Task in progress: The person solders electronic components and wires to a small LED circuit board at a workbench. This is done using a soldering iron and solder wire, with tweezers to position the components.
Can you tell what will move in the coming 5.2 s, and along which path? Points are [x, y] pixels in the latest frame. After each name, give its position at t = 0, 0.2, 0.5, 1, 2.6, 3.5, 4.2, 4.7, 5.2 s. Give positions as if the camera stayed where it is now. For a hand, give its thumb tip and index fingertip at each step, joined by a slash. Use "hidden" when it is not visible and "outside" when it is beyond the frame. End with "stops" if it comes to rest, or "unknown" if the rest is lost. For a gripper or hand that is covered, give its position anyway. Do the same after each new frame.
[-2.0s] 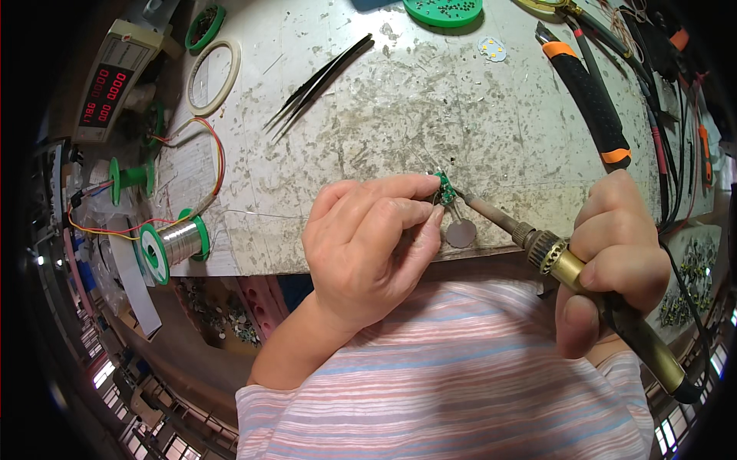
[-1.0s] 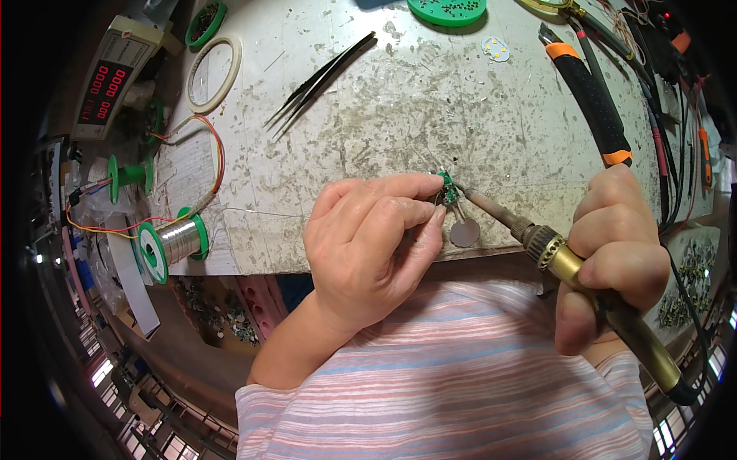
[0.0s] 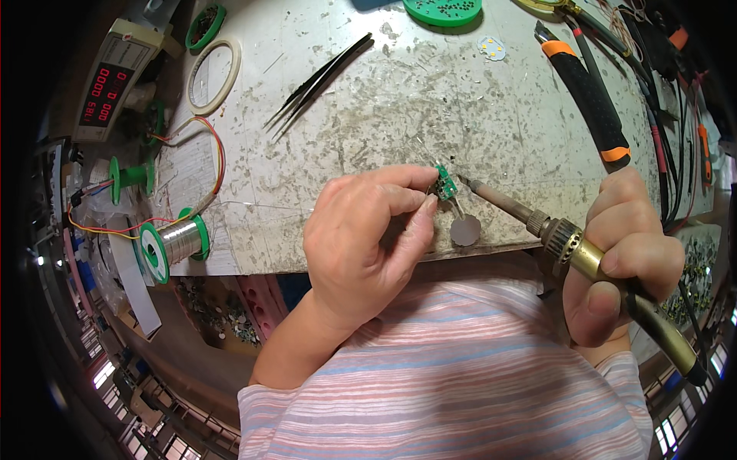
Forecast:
brass-handled soldering iron: [564, 242] [563, 241] [564, 242] [567, 233] [574, 216] [580, 225] [593, 178] [638, 115] outside
green circuit board with wired LED disc: [446, 185] [446, 184] [444, 185] [446, 188] [447, 184] [438, 182] [438, 179] [444, 168] [449, 170]
gold-rimmed magnifying glass: [545, 5] [545, 5] [545, 5] [545, 5] [545, 5] [545, 5] [545, 5] [545, 5] outside
left hand: [426, 206]/[419, 203] [428, 206]/[420, 203] [426, 201]/[418, 202] [430, 209]/[424, 211] [432, 206]/[425, 204] [421, 200]/[411, 200] [451, 208]/[414, 168] [436, 186]/[434, 160] [439, 188]/[437, 158]
right hand: [580, 337]/[610, 269] [578, 335]/[610, 267] [576, 327]/[609, 268] [590, 323]/[613, 252] [617, 277]/[623, 230] [616, 285]/[626, 237] [616, 273]/[624, 186] [579, 155]/[609, 138] [593, 28]/[589, 9]

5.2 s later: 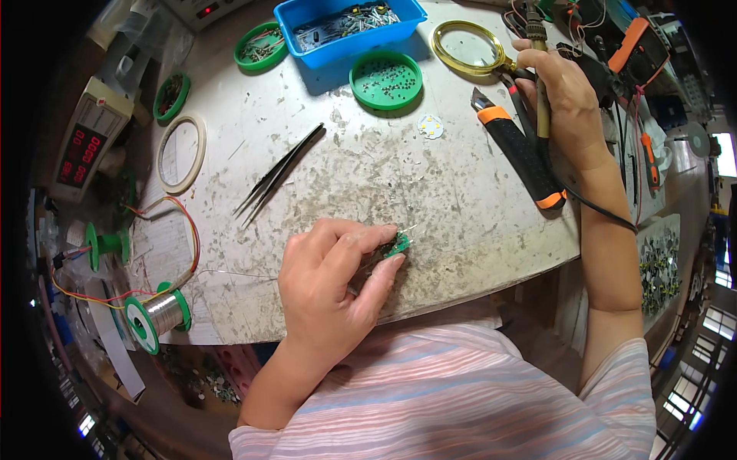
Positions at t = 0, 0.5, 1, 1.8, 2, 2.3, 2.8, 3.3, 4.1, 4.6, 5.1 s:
brass-handled soldering iron: [537, 34] [591, 78] [568, 178] [559, 187] [557, 186] [555, 185] [552, 187] [552, 187] [598, 128] [643, 164] [650, 185]
green circuit board with wired LED disc: [397, 244] [402, 237] [399, 231] [399, 232] [399, 231] [401, 231] [399, 232] [399, 233] [403, 268] stops
strand of solder wire: [253, 275] [253, 275] [253, 275] [253, 275] [253, 275] [253, 275] [253, 275] [253, 275] [253, 275] [271, 288] [276, 293]
gold-rimmed magnifying glass: [469, 48] [457, 93] [408, 266] [401, 272] [399, 271] [398, 273] [398, 271] [398, 271] [505, 114] stops
left hand: [390, 259]/[386, 236] [394, 257]/[385, 234] [392, 256]/[383, 228] [396, 253]/[383, 230] [397, 254]/[383, 230] [397, 255]/[384, 232] [397, 255]/[374, 221] [397, 255]/[374, 220] [383, 286]/[383, 244] [369, 290]/[364, 285] [386, 301]/[383, 300]
right hand: [529, 77]/[524, 61] [530, 112]/[565, 111] [491, 241]/[527, 246] [478, 240]/[517, 250] [479, 242]/[513, 250] [477, 245]/[513, 249] [477, 244]/[512, 249] [477, 248]/[508, 248] [560, 151]/[574, 144] [644, 176]/[645, 156] [655, 190]/[653, 178]

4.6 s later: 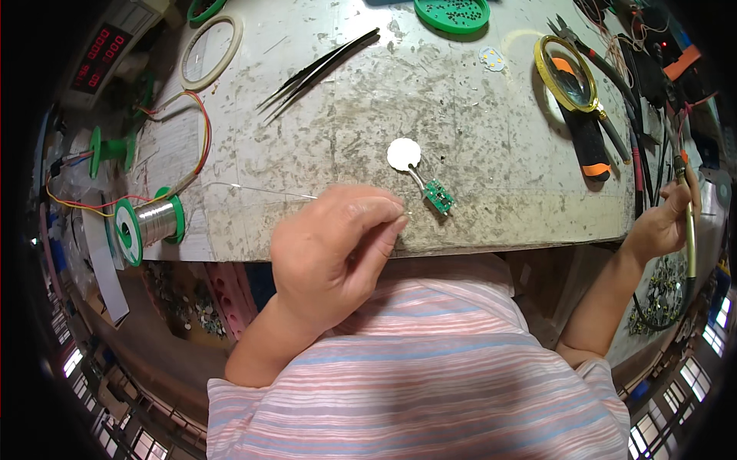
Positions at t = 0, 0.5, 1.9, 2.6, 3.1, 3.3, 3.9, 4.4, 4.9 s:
brass-handled soldering iron: [681, 170] [683, 193] [565, 217] [519, 240] [479, 255] [487, 250] [498, 250] [488, 257] [668, 197]
strand of solder wire: [282, 193] [287, 200] [278, 218] [275, 217] [279, 214] [279, 214] [281, 213] [280, 215] [286, 210]
left hand: [393, 216]/[391, 207] [409, 234]/[409, 228] [415, 232]/[410, 236] [414, 232]/[411, 237] [416, 232]/[415, 234] [417, 231]/[416, 233] [418, 230]/[413, 234] [418, 231]/[413, 234] [408, 232]/[406, 233]
right hand: [680, 181]/[683, 164] [687, 200]/[687, 189] [555, 312]/[586, 254] [555, 323]/[571, 274] [471, 371]/[540, 292] [471, 362]/[541, 289] [509, 360]/[560, 289] [477, 358]/[549, 293] [693, 274]/[683, 240]

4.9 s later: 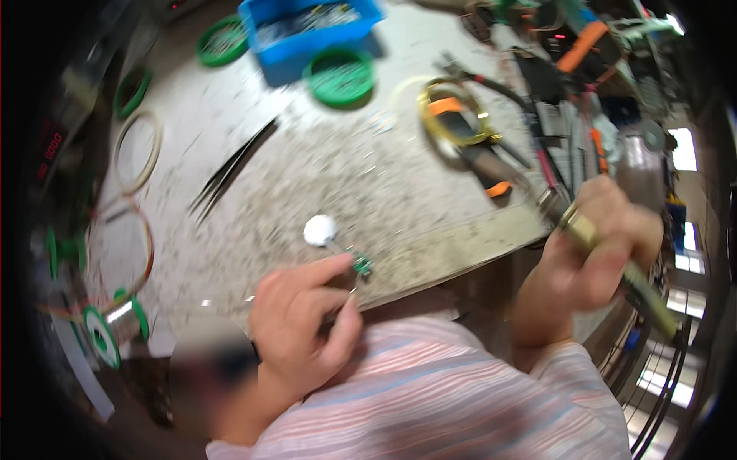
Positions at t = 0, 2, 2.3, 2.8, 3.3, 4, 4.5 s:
brass-handled soldering iron: [560, 212] hidden [545, 98] stops
green circuit board with wired LED disc: [360, 264] [329, 234] [329, 234] [329, 234] [329, 234] [327, 237] [327, 246]
strand of solder wire: [230, 301] [222, 220] stops
red and black test probes: hidden [543, 91] [461, 238] [409, 191] [411, 191] [446, 200] [429, 200]
left hand: [338, 296]/[336, 300] [340, 250]/[308, 183] [325, 269]/[293, 220] [279, 285]/[263, 258] [267, 294]/[261, 253] [331, 261]/[310, 229] [313, 261]/[309, 250]
right hand: [606, 266]/[594, 233] [582, 70]/[574, 50] [434, 238]/[446, 224] [341, 198]/[355, 193] [338, 199]/[357, 195] [444, 193]/[417, 173] [440, 212]/[409, 178]

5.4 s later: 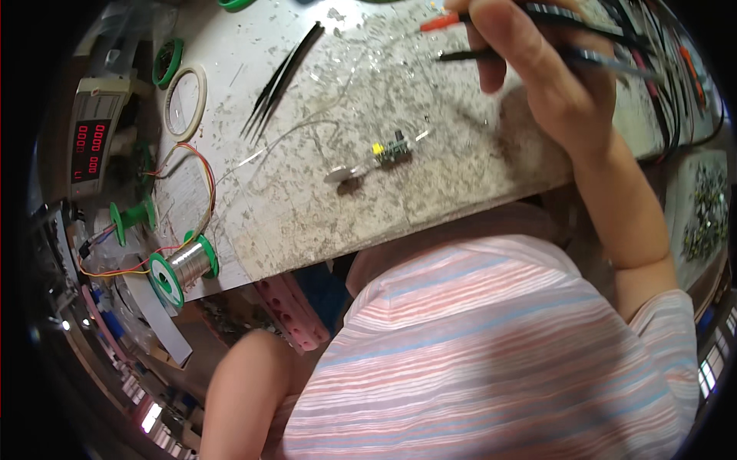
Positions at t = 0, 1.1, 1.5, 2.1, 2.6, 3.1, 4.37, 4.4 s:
green circuit board with wired LED disc: [391, 149] [379, 169] [388, 158] [394, 161] [391, 164] [393, 161] [399, 159] [399, 159]
strand of solder wire: [288, 131] [288, 131] [288, 131] [288, 131] [254, 184] [266, 225] stops
red and black test probes: [524, 34] [554, 46] hidden hidden hidden hidden hidden hidden
right hand: [490, 5]/[456, 13] [471, 26]/[454, 19] unknown

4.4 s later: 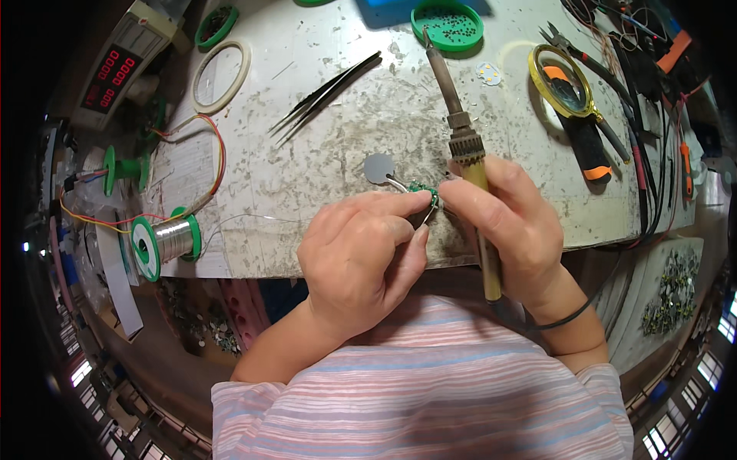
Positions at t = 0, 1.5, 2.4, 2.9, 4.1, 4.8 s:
brass-handled soldering iron: [466, 147] [561, 196] [538, 223] [538, 223] [716, 129] [672, 71]
green circuit board with wired LED disc: [424, 194] [423, 194] [424, 194] [425, 192] [409, 197] [428, 196]
strand of solder wire: [271, 219] [274, 220] [274, 218] [274, 219] [275, 218] [292, 154]
left hand: [414, 226]/[406, 234] [411, 228]/[407, 232] [418, 226]/[412, 230] [419, 227]/[413, 231] [390, 228]/[380, 231] [428, 214]/[435, 167]
right hand: [465, 217]/[445, 187] [569, 271]/[570, 193] [573, 264]/[577, 228] [570, 263]/[576, 227] [715, 132]/[708, 132] [674, 66]/[669, 68]

